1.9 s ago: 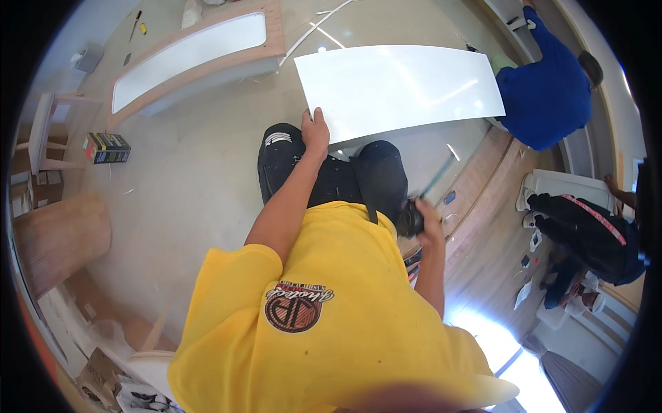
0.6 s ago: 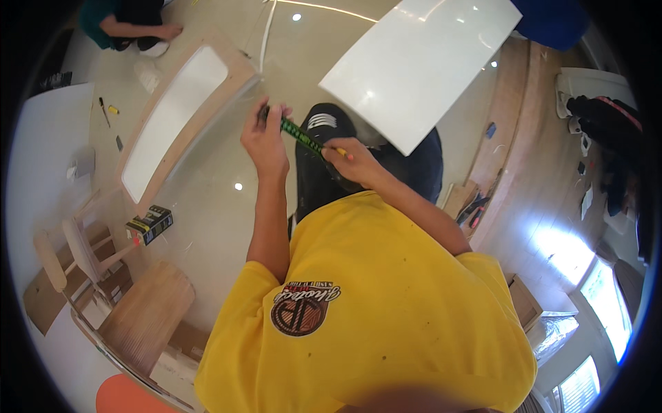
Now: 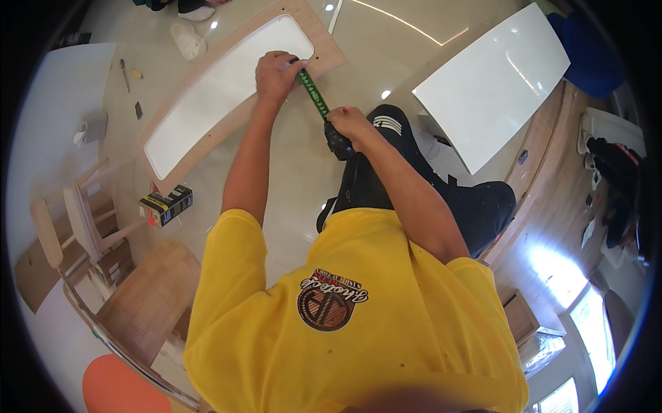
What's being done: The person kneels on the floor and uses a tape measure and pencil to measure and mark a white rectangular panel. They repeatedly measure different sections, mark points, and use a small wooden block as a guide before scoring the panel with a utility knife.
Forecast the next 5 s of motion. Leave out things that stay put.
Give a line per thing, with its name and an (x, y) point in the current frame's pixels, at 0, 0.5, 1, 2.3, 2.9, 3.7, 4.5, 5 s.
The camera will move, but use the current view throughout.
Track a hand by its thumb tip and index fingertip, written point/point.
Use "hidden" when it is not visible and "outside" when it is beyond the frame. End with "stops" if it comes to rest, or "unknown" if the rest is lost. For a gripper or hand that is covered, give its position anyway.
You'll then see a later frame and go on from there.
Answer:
black tape measure: (338, 141) (335, 147) (332, 150) (471, 150) (479, 153) (482, 158) (485, 157) (483, 152)
yellow pencil: (375, 140) (340, 124) (338, 127) (461, 130) (470, 136) (473, 139) (473, 140) (469, 125)
left hand: (305, 61)/(294, 56) (303, 66)/(303, 61) (304, 66)/(305, 62) (430, 69)/(430, 63) (436, 71)/(434, 63) (435, 71)/(432, 61) (439, 73)/(433, 59) (440, 77)/(434, 60)
right hand: (325, 115)/(329, 123) (320, 127)/(332, 128) (318, 131)/(337, 125) (459, 135)/(465, 125) (465, 138)/(475, 125) (470, 141)/(479, 130) (468, 138)/(481, 130) (467, 112)/(465, 100)

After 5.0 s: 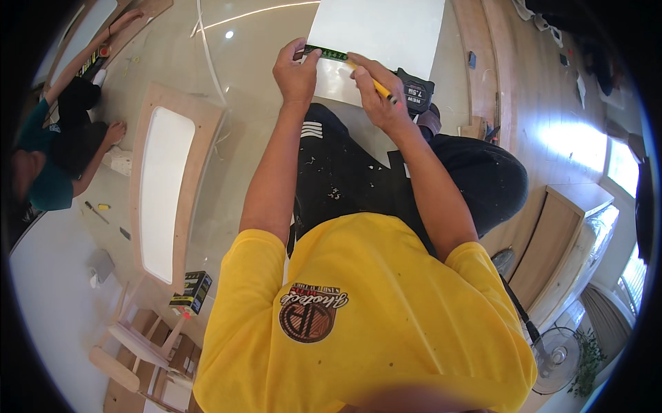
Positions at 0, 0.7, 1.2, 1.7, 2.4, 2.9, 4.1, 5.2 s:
black tape measure: (415, 92) (414, 93) (413, 94) (413, 94) (412, 94) (403, 92) (503, 107) (367, 201)
yellow pencil: (372, 82) (369, 74) (366, 71) (366, 70) (365, 71) (421, 83) (516, 97) (381, 200)
left hand: (320, 51)/(304, 40) (329, 55)/(310, 40) (327, 54)/(311, 40) (326, 55)/(311, 42) (325, 55)/(310, 42) (322, 56)/(308, 44) (302, 130)/(301, 123) (380, 212)/(365, 167)
right hand: (358, 71)/(351, 59) (340, 64)/(341, 62) (338, 62)/(341, 61) (336, 62)/(338, 63) (336, 62)/(339, 63) (398, 53)/(395, 46) (491, 84)/(497, 70) (368, 200)/(369, 189)

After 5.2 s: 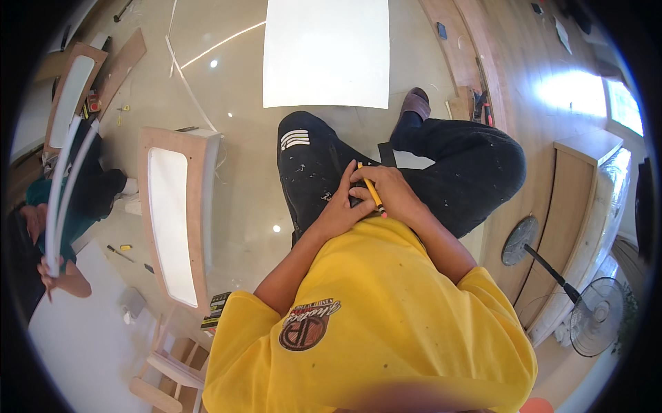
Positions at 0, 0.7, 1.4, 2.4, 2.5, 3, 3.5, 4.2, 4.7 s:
black tape measure: (360, 194) (272, 58) (276, 75) (277, 77) (277, 77) (278, 77) (278, 75) (283, 76) (328, 121)
yellow pencil: (372, 190) (412, 69) (414, 77) (405, 61) (404, 61) (403, 61) (402, 61) (399, 61) (461, 141)
left hand: (374, 202)/(353, 162) (311, 55)/(299, 55) (306, 69)/(298, 72) (304, 70)/(302, 68) (304, 70)/(301, 69) (302, 70)/(301, 69) (302, 70)/(302, 70) (312, 71)/(301, 70) (353, 125)/(324, 76)
right hand: (360, 192)/(359, 182) (392, 57)/(395, 57) (395, 62)/(399, 63) (375, 65)/(375, 65) (374, 65)/(374, 66) (375, 65)/(374, 65) (374, 64)/(374, 64) (374, 65)/(375, 66) (444, 120)/(449, 105)

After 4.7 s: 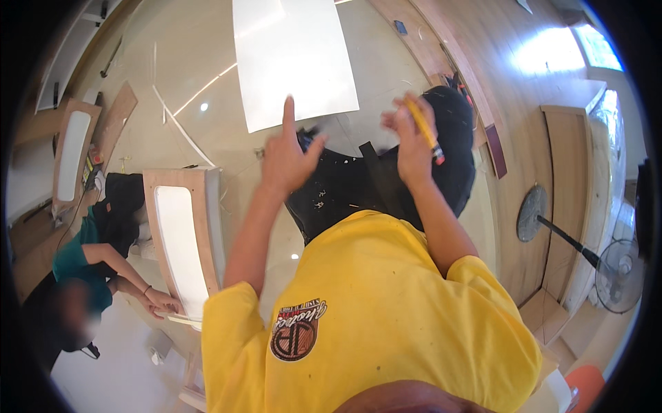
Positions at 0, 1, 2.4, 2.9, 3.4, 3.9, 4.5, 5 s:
white rectangular panel: (293, 57) (278, 40) (290, 68) stops
black tape measure: (308, 138) hidden (436, 143) stops
yellow pencil: (424, 128) (438, 133) (344, 125) (342, 125) (357, 124) stops
small wooden block: hidden hidden (304, 123) (304, 131) (314, 134) stops
left hand: (320, 138)/(285, 100) (254, 115)/(267, 119) (260, 127)/(269, 123) (300, 130)/(266, 124) (302, 128)/(274, 128) stops
right hand: (400, 113)/(405, 97) (431, 128)/(446, 114) (339, 129)/(322, 105) (339, 134)/(323, 109) (350, 133)/(338, 109) stops

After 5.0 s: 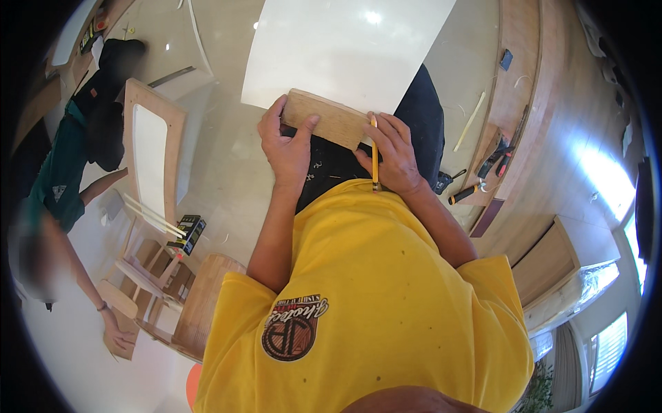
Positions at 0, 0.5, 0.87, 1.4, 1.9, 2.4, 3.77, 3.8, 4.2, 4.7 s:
yellow pencil: (375, 153) (375, 152) (374, 152) (375, 152) (374, 152) (373, 151) (398, 159) (412, 160) (393, 122) (333, 79)
right hand: (363, 151)/(367, 126) (364, 151)/(367, 128) (363, 150)/(367, 128) (363, 150)/(366, 128) (363, 150)/(366, 128) (363, 150)/(365, 129) (381, 150)/(385, 124) (390, 147)/(396, 121) (368, 113)/(366, 108) (310, 84)/(313, 82)

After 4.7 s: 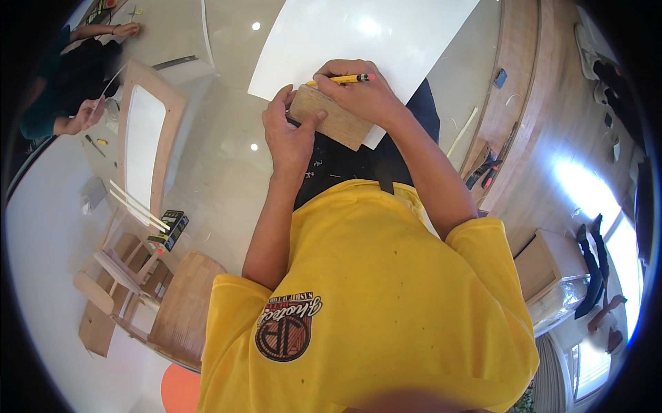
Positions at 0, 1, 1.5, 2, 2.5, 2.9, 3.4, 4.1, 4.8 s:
white rectangular panel: (357, 50) (357, 50) (357, 50) (357, 50) (355, 46) (394, 78) (411, 81) stops
black tape measure: (430, 192) (430, 192) (430, 192) (430, 192) (430, 192) (430, 192) (430, 192) (424, 186) (416, 216)
yellow pencil: (342, 80) (365, 85) (391, 101) (359, 131) (414, 145) (455, 184) (395, 176) (427, 181) (445, 209)
small wooden block: (331, 118) (331, 116) (332, 116) (326, 121) (425, 117) (469, 162) (395, 158) (367, 126) (368, 142)
left hand: (323, 115)/(290, 89) (322, 113)/(292, 89) (323, 112)/(292, 88) (264, 79)/(237, 66) (278, 55)/(284, 52) (327, 108)/(330, 104) (361, 141)/(347, 107) (359, 147)/(365, 127) (425, 199)/(428, 177)
right hand: (321, 81)/(323, 80) (342, 86)/(340, 83) (370, 102)/(370, 103) (342, 140)/(353, 118) (415, 126)/(413, 117) (467, 168)/(459, 154) (383, 167)/(397, 158) (415, 174)/(437, 180) (434, 195)/(440, 181)

